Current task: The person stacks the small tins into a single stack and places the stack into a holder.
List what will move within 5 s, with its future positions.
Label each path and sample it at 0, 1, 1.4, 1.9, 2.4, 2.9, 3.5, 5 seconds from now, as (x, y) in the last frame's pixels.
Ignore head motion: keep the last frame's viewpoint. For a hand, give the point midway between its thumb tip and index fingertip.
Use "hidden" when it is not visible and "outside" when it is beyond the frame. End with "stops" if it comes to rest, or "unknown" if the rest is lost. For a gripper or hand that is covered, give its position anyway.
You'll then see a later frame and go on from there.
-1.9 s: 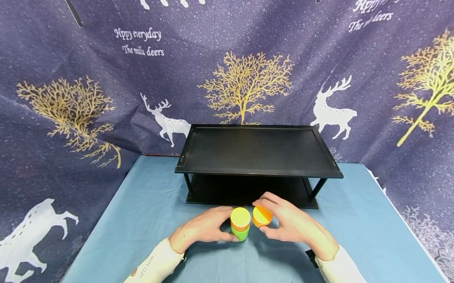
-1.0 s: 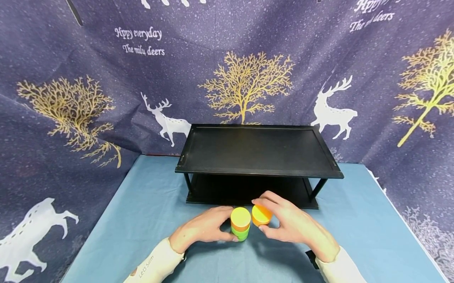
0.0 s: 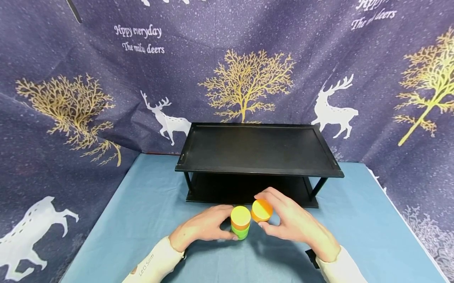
orange plastic goblet: (261, 211) (261, 210) (259, 210) (258, 209) (256, 209) (255, 208) (253, 207) (247, 207)
right hand: (256, 213) (256, 212) (255, 212) (253, 211) (252, 211) (251, 210) (249, 210) (243, 210)

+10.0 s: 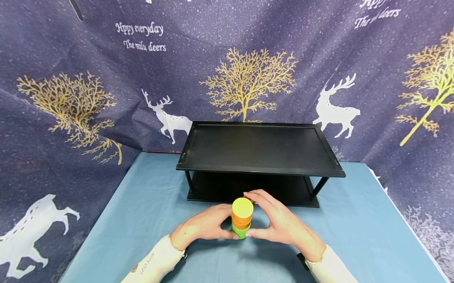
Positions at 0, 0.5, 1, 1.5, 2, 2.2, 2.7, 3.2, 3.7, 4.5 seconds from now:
right hand: (244, 216) (245, 218) (244, 221) (244, 223) (242, 225) (241, 225) (241, 225) (239, 227) (238, 228) (238, 231)

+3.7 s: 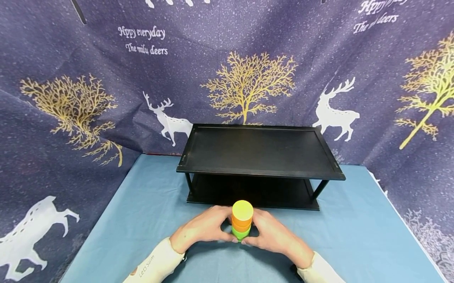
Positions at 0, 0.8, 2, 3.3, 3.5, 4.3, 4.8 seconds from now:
orange plastic goblet: (243, 213) (243, 213) (243, 212) (245, 211) (245, 210) (247, 205) (250, 200)
orange plastic goblet: (242, 228) (242, 228) (243, 228) (244, 227) (244, 227) (246, 222) (248, 218)
green plastic goblet: (240, 235) (241, 235) (242, 235) (243, 235) (243, 235) (245, 230) (247, 227)

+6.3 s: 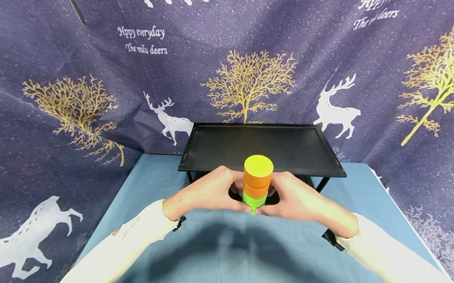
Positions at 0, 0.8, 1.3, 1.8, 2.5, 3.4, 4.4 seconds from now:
orange plastic goblet: (258, 171) (262, 149) (262, 137) (262, 128) (262, 123) stops
orange plastic goblet: (256, 191) (260, 170) (260, 157) (260, 149) (259, 141) stops
green plastic goblet: (254, 202) (258, 183) (258, 170) (258, 161) (259, 154) stops
left hand: (251, 204) (254, 185) (254, 172) (255, 163) (256, 156) stops
right hand: (253, 204) (258, 185) (259, 173) (260, 164) (260, 157) stops

